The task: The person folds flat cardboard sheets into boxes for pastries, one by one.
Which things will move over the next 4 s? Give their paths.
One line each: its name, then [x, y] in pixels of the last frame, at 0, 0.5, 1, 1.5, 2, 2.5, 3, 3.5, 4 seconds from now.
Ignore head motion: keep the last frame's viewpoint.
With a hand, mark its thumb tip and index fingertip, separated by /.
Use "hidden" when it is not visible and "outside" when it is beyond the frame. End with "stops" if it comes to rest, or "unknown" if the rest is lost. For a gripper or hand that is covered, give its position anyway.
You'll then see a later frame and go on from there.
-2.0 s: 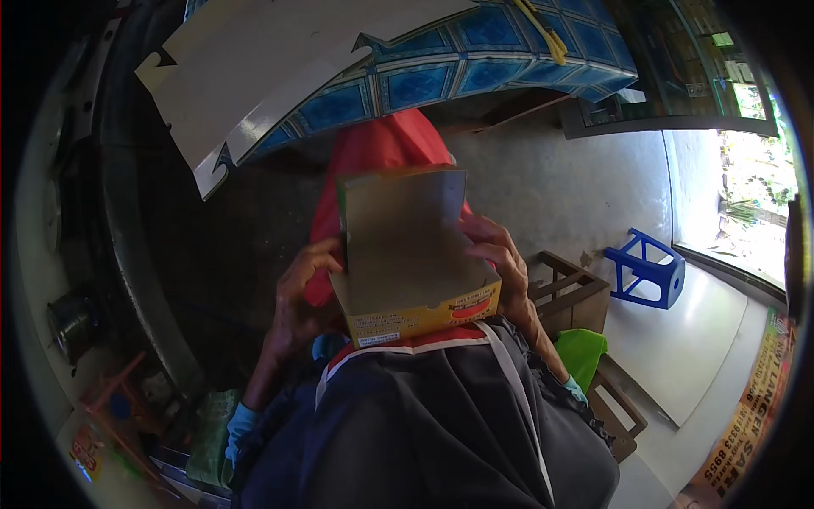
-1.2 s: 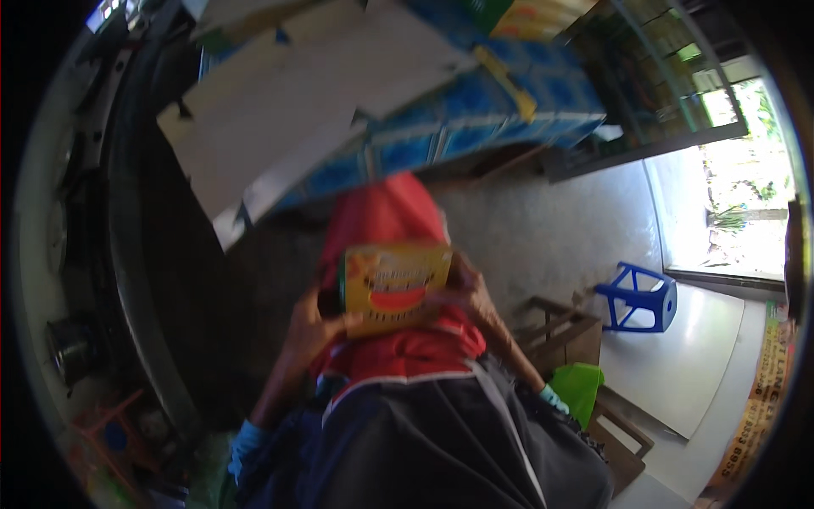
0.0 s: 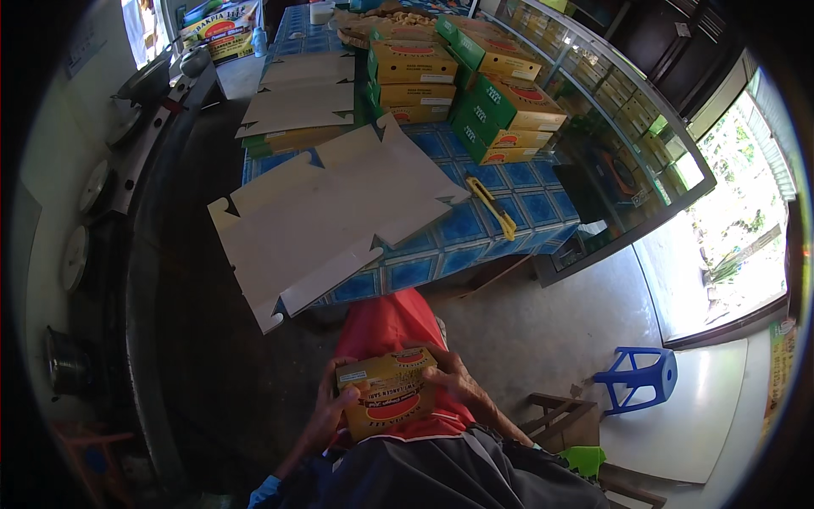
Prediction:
yellow and green pastry box: [387, 392] [384, 392] [381, 397] [385, 390] [390, 391] [373, 341] [406, 310] [416, 162] [397, 16]
left hand: [360, 390]/[355, 365] [352, 392]/[353, 369] [347, 389]/[353, 360] [349, 387]/[356, 356] [355, 375]/[350, 361] [359, 373]/[328, 342] [386, 354]/[359, 308] [338, 218]/[341, 190] outside/[353, 5]
right hand: [421, 374]/[409, 348] [413, 385]/[424, 346] [412, 396]/[408, 356] [413, 377]/[412, 343] [411, 389]/[413, 351] [432, 371]/[438, 326] [434, 359]/[431, 313] [451, 350]/[428, 323] [439, 353]/[420, 350]

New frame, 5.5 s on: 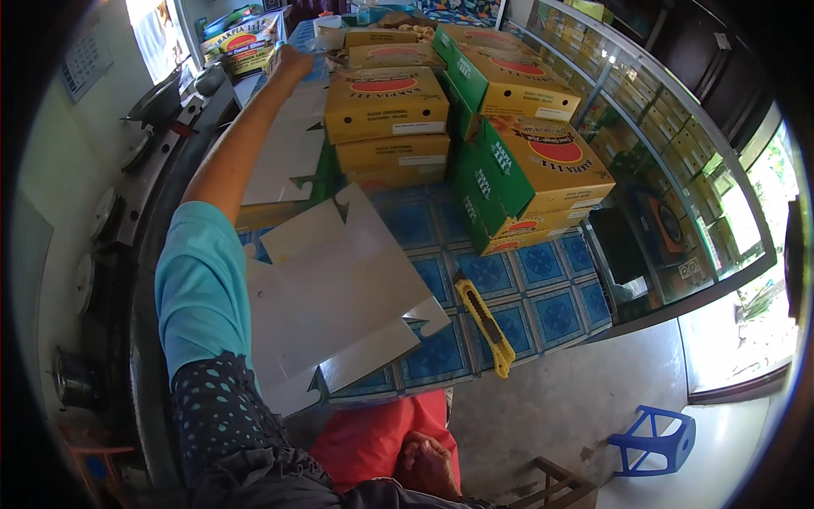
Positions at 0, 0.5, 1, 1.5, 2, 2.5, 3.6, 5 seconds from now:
yellow and green pastry box: [380, 38] [380, 38] [380, 38] [380, 38] [387, 55] [385, 55] [385, 44] hidden
left hand: [305, 65]/[299, 65] [160, 248]/[153, 235] [288, 413]/[262, 351] [318, 422]/[311, 366] [325, 430]/[318, 375] [325, 432]/[319, 379] [323, 431]/[317, 376] [309, 421]/[298, 363]
right hand: [428, 443]/[408, 435] [525, 506]/[502, 468] [526, 66]/[516, 54] [425, 8]/[428, 6] [393, 36]/[414, 41] [390, 45]/[411, 53] [409, 19]/[420, 27] [556, 182]/[534, 147]

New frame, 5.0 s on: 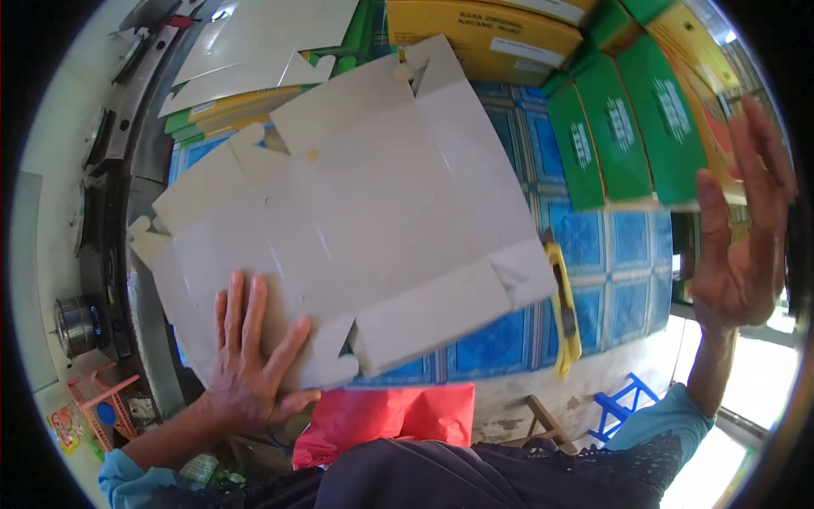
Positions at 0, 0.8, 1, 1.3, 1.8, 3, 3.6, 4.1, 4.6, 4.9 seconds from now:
foldable printed cardboard box blank: [350, 223] [350, 223] [310, 210] [316, 217] [323, 233] [237, 81] [395, 406] [387, 435] [397, 458] [374, 484]
left hand: [318, 393]/[302, 320] [318, 352]/[305, 289] [318, 352]/[305, 295] [284, 318]/[268, 311] [266, 318]/[250, 296] [97, 146]/[99, 121] [425, 488]/[430, 487] [454, 481]/[458, 463] [415, 495]/[433, 488] [409, 505]/[430, 486]
right hand: [717, 182]/[721, 129] [430, 409]/[430, 396] [434, 412]/[433, 402] [432, 413]/[431, 402] [425, 401]/[425, 389] [437, 406]/[437, 395] [479, 467]/[511, 432] [451, 482]/[472, 476] outside/[468, 499] outside/[467, 502]

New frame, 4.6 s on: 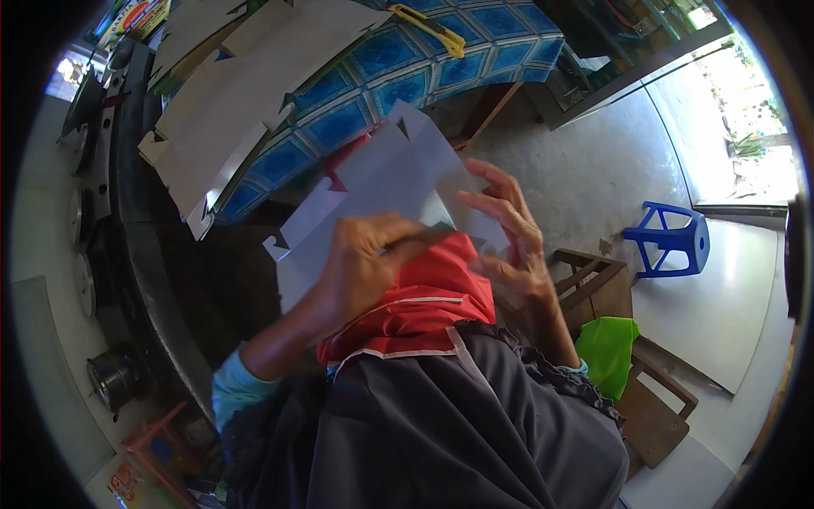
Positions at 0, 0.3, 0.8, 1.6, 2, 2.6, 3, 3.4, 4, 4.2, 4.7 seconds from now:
foldable printed cardboard box blank: [382, 210] [379, 280] [376, 281] [366, 280] [371, 282] [370, 262] [371, 233] [415, 182] [417, 163] [406, 174] [394, 177]
left hand: [424, 251]/[434, 224] [420, 261]/[434, 233] [408, 257]/[421, 221] [406, 251]/[420, 211] [410, 254]/[421, 214] [392, 245]/[400, 230] [392, 175]/[406, 169] [436, 177]/[445, 157] [463, 188]/[471, 168] [462, 193]/[469, 169] [458, 208]/[466, 182]
right hand: [473, 270]/[467, 195] [481, 237]/[477, 215] [454, 248]/[454, 232] [444, 250]/[442, 241] [448, 254]/[450, 245] [431, 208]/[431, 177] [386, 281]/[385, 214] [447, 218]/[477, 158] [481, 202]/[491, 167] [485, 210]/[496, 167] [472, 211]/[485, 185]

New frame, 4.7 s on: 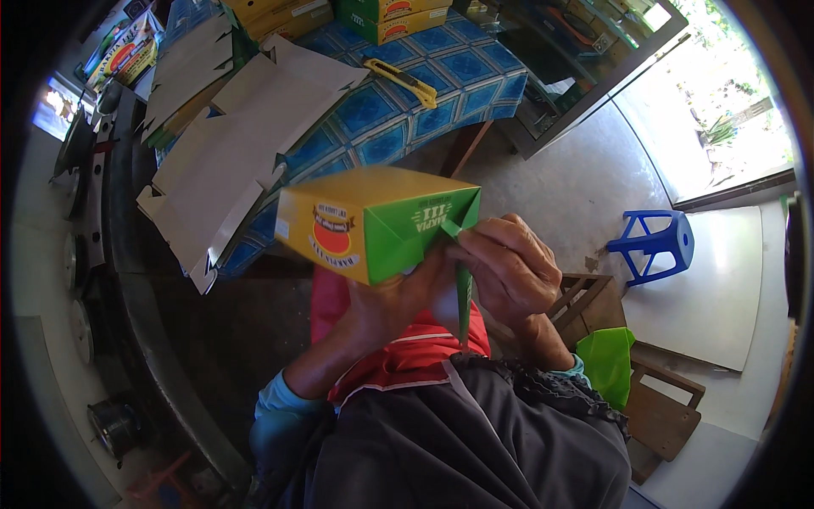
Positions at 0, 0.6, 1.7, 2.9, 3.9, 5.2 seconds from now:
foldable printed cardboard box blank: [385, 232] [411, 195] [395, 213] [373, 262] [363, 260] [367, 217]
left hand: [443, 252]/[448, 228] [446, 258]/[448, 235] [437, 254]/[441, 244] [444, 289]/[445, 284] [433, 279]/[438, 271] [436, 251]/[440, 243]
right hand: [456, 253]/[465, 230] [440, 219]/[476, 184] [476, 308]/[494, 287] [461, 288]/[458, 273] [455, 288]/[451, 263] [446, 272]/[467, 229]

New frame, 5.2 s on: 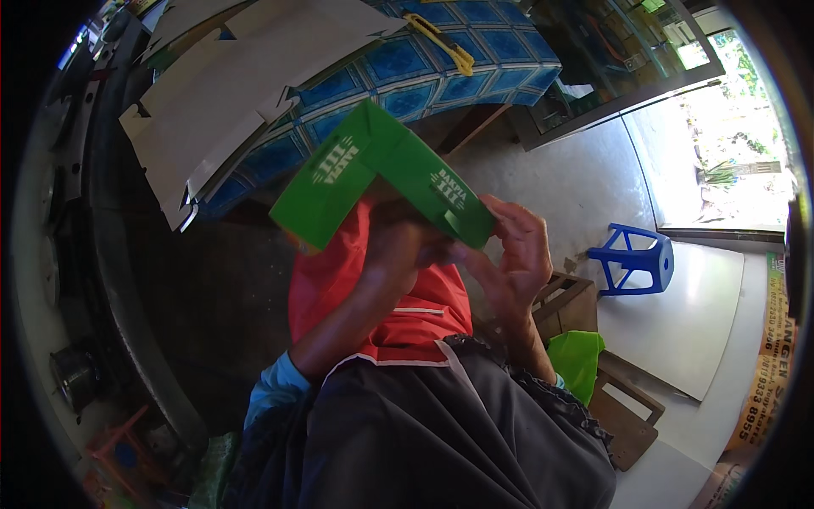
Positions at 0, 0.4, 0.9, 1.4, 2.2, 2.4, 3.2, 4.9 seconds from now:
foldable printed cardboard box blank: [379, 172] [425, 162] [359, 262] [350, 300] [340, 298] [341, 301] [358, 259] [375, 269]
left hand: [445, 220]/[450, 213] [412, 279]/[421, 222] [374, 322]/[376, 305] [381, 290]/[385, 280] [387, 280]/[397, 267] [389, 286]/[399, 272] [368, 213]/[369, 216] [372, 300]/[381, 289]
right hand: [456, 244]/[488, 203] [540, 192]/[529, 188] [447, 243]/[439, 240] [443, 243]/[438, 237] [411, 279]/[399, 267] [411, 280]/[401, 265] [402, 263]/[403, 230] [407, 300]/[413, 293]

